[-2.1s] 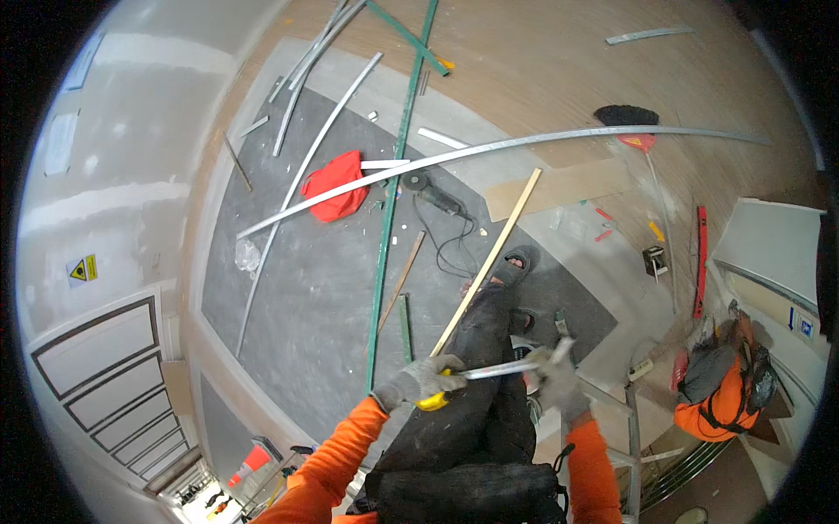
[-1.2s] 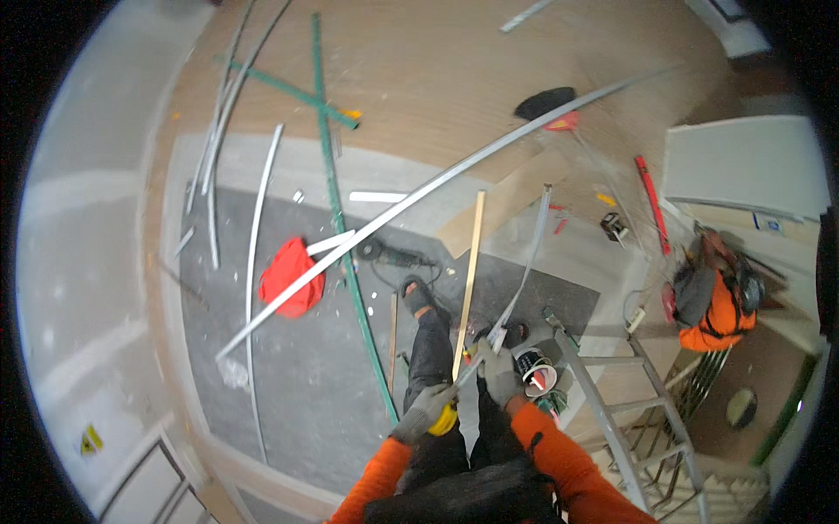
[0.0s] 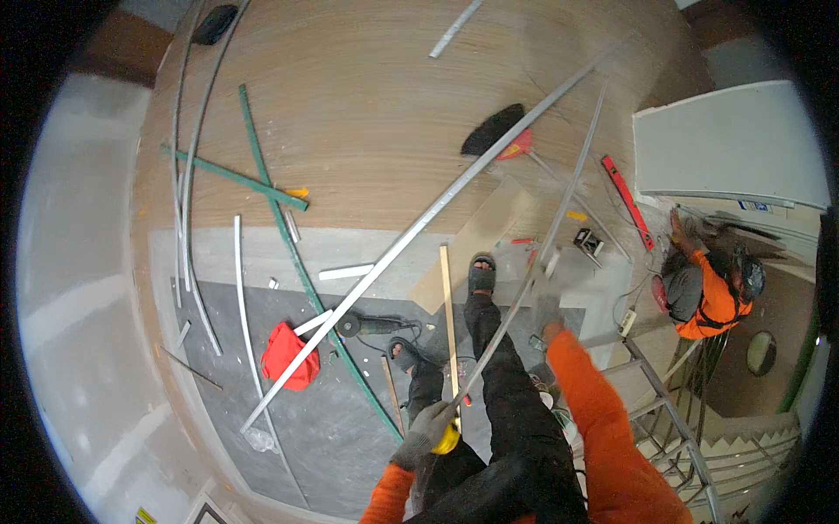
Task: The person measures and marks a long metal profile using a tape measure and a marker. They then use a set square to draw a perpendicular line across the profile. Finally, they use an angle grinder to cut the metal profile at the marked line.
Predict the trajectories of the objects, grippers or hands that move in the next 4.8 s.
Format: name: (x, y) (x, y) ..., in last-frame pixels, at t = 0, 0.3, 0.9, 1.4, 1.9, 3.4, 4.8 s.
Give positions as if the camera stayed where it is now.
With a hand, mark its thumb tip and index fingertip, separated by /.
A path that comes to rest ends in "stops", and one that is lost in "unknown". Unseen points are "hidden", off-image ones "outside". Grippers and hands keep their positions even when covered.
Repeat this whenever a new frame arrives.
yellow tape measure: (446, 438) (461, 431) (563, 283) (540, 322) (551, 319) (560, 288) (550, 298)
white marker pen: (552, 262) (619, 180) (598, 200) (629, 130) (662, 111) (641, 100) (635, 102)
left hand: (453, 407)/(456, 414) (464, 400)/(464, 405) (568, 244)/(569, 257) (549, 277)/(544, 286) (574, 251)/(564, 261) (573, 223)/(566, 236) (561, 244)/(558, 242)
right hand: (533, 285)/(533, 270) (605, 182)/(596, 192) (585, 194)/(582, 204) (615, 128)/(611, 141) (635, 119)/(642, 121) (622, 99)/(622, 111) (617, 107)/(616, 117)

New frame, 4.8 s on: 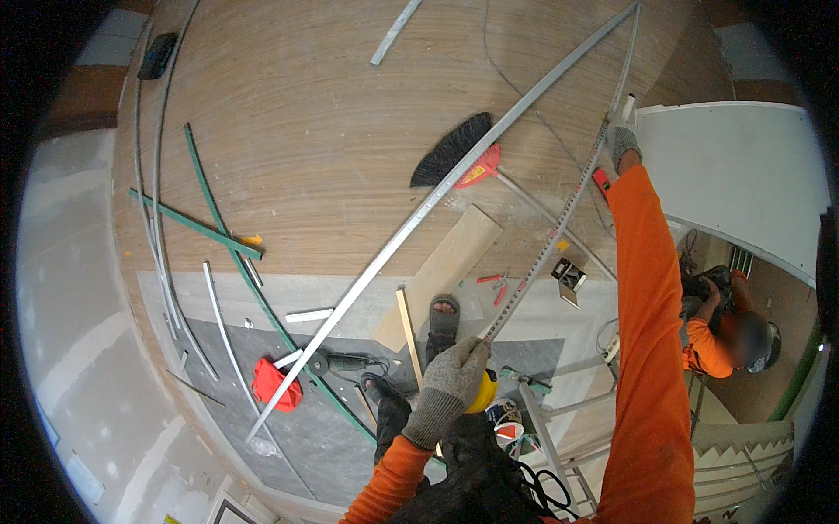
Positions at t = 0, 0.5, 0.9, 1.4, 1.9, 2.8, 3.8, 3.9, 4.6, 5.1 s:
yellow tape measure: (481, 390) (410, 376) (405, 367) (329, 461) (323, 467) (296, 463) (275, 440) (276, 435) (263, 438) (259, 428)
white marker pen: (628, 109) (525, 204) (439, 314) (463, 263) (351, 403) (324, 403) (276, 428) (276, 421) (293, 388) (275, 395)
left hand: (481, 361)/(481, 352) (412, 337)/(410, 339) (404, 331)/(408, 331) (316, 447)/(319, 445) (316, 454)/(320, 449) (275, 461)/(280, 457) (272, 435)/(274, 430) (272, 431)/(274, 426) (257, 432)/(261, 431) (257, 422)/(261, 419)
right hand: (603, 116)/(602, 127) (505, 215)/(506, 226) (414, 312)/(415, 314) (441, 267)/(438, 274) (344, 402)/(344, 402) (316, 394)/(317, 401) (272, 424)/(275, 426) (270, 417)/(274, 418) (289, 389)/(296, 388) (274, 395)/(279, 395)

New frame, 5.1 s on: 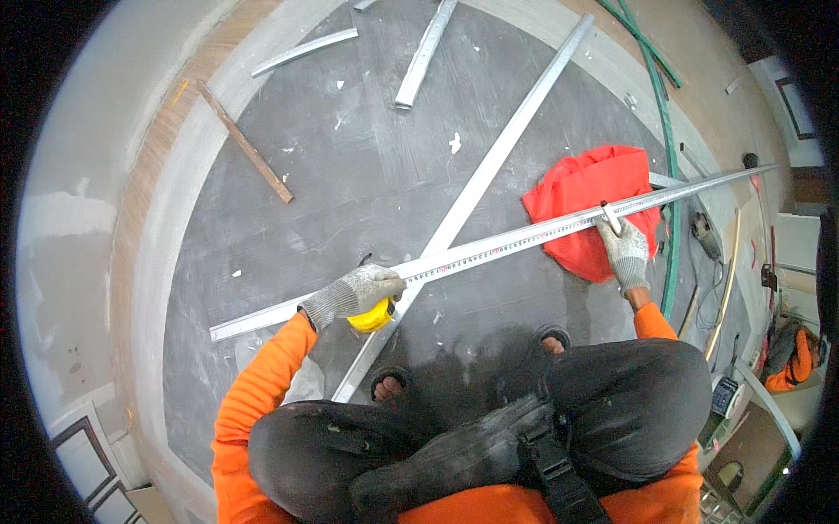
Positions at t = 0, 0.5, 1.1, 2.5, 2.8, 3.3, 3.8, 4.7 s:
yellow tape measure: (371, 314) (370, 299) (288, 338) (247, 350) stops
white marker pen: (611, 219) (512, 246) (518, 241) (516, 239) (491, 268) (494, 296) (487, 314) (519, 294)
left hand: (402, 288)/(401, 291) (393, 282)/(400, 279) (310, 308)/(312, 315) (262, 318)/(259, 308) stops
right hand: (600, 220)/(606, 227) (520, 260)/(506, 222) (525, 246)/(514, 221) (516, 255)/(506, 218) (497, 279)/(489, 261) (508, 308)/(495, 281) (497, 307)/(494, 298) (511, 290)/(514, 280)

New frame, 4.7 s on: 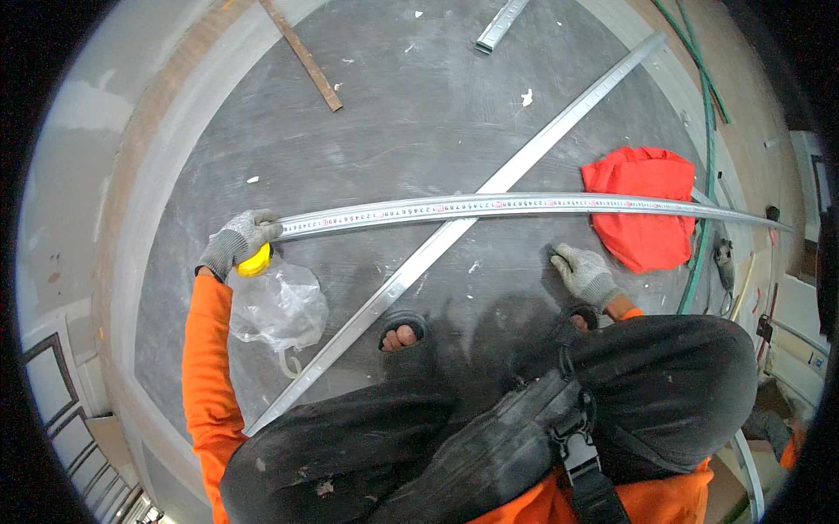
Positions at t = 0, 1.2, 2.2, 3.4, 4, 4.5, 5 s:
white marker pen: (561, 266) (554, 262) (435, 147) (445, 147) (450, 144) (438, 151) (444, 147)
right hand: (555, 259)/(558, 251) (553, 270)/(550, 245) (405, 164)/(406, 175) (417, 152)/(415, 164) (422, 147)/(423, 158) (410, 162)/(418, 163) (427, 141)/(425, 160)

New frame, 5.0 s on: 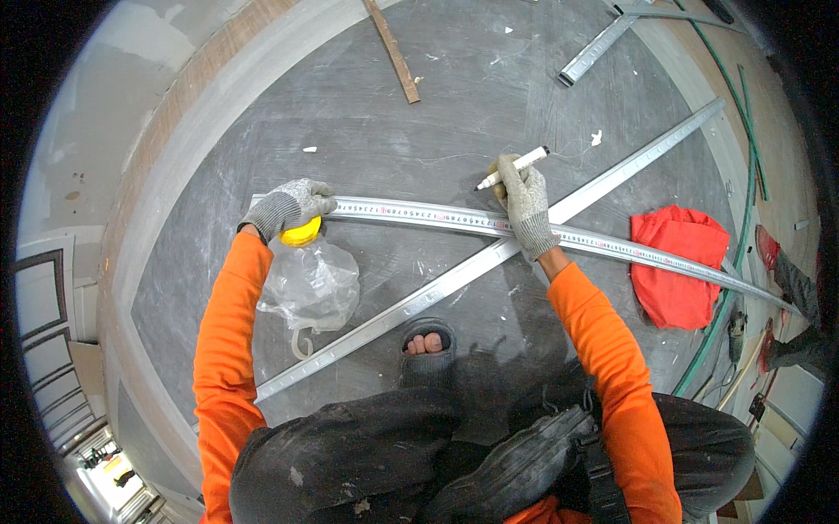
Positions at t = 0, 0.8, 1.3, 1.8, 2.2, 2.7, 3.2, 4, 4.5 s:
white marker pen: (514, 166) (511, 167) (510, 168) (511, 168) (510, 167) (510, 168) (487, 178) stops
right hand: (500, 156)/(492, 174) (496, 159)/(491, 176) (496, 159)/(488, 176) (496, 159)/(488, 173) (496, 159)/(488, 175) (495, 159)/(487, 174) (463, 183)/(469, 188) stops

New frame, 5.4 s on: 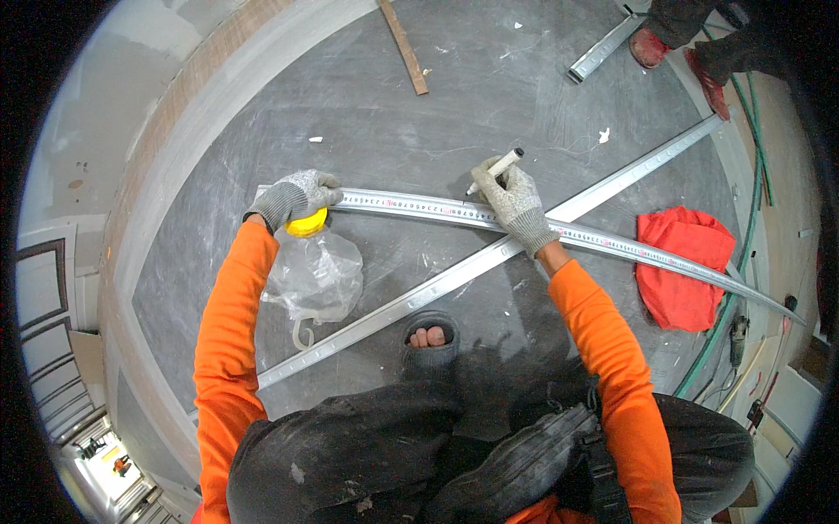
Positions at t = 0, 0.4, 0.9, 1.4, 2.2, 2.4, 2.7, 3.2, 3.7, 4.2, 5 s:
yellow tape measure: (307, 223) (308, 221) (308, 222) (308, 223) (301, 234) (310, 268) (404, 320) (508, 308) (544, 287) (617, 271) hidden
white marker pen: (497, 170) (505, 169) (497, 174) (509, 170) (508, 180) (525, 200) (559, 282) (627, 301) (712, 306) (731, 290) hidden
left hand: (337, 196)/(333, 188) (340, 196)/(336, 191) (341, 196)/(336, 191) (338, 198)/(333, 188) (330, 204)/(325, 184) (348, 239)/(347, 218) (441, 302)/(437, 289) (550, 296)/(536, 284) (597, 289)/(583, 272) (655, 262)/(645, 254) unknown
right hand: (475, 172)/(480, 177) (486, 167)/(488, 184) (478, 176)/(482, 187) (487, 170)/(487, 176) (483, 182)/(485, 188) (502, 202)/(495, 188) (543, 299)/(537, 279) (628, 308)/(616, 291) (708, 316)/(703, 302) (725, 300)/(725, 280) unknown

